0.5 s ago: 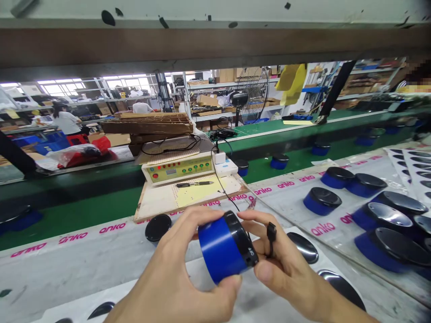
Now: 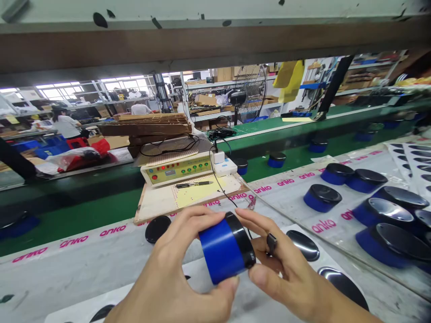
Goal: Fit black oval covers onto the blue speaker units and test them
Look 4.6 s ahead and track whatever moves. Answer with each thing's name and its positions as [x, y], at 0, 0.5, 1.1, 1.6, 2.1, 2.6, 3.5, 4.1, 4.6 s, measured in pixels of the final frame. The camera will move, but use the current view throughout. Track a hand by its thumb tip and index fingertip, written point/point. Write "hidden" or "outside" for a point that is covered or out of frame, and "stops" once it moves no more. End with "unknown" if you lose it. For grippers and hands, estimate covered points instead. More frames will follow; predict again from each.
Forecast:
blue speaker unit with black top: [227, 248] [235, 261] [229, 247] [227, 245] [226, 246] [226, 245] [226, 244] [230, 251] [232, 261]
black USB test cable: [271, 243] [283, 261] [283, 259] [282, 266] [285, 270] [286, 269] [284, 267] [288, 266] [288, 269]
left hand: [219, 266]/[228, 218] [230, 278]/[233, 229] [223, 255]/[225, 219] [223, 255]/[227, 219] [221, 263]/[220, 217] [220, 261]/[219, 216] [222, 259]/[222, 215] [229, 272]/[227, 224] [231, 288]/[228, 232]
right hand: [249, 267]/[235, 213] [251, 281]/[243, 223] [250, 255]/[232, 211] [252, 261]/[232, 217] [250, 262]/[231, 220] [250, 260]/[234, 218] [252, 258]/[238, 220] [253, 269]/[240, 210] [252, 282]/[233, 223]

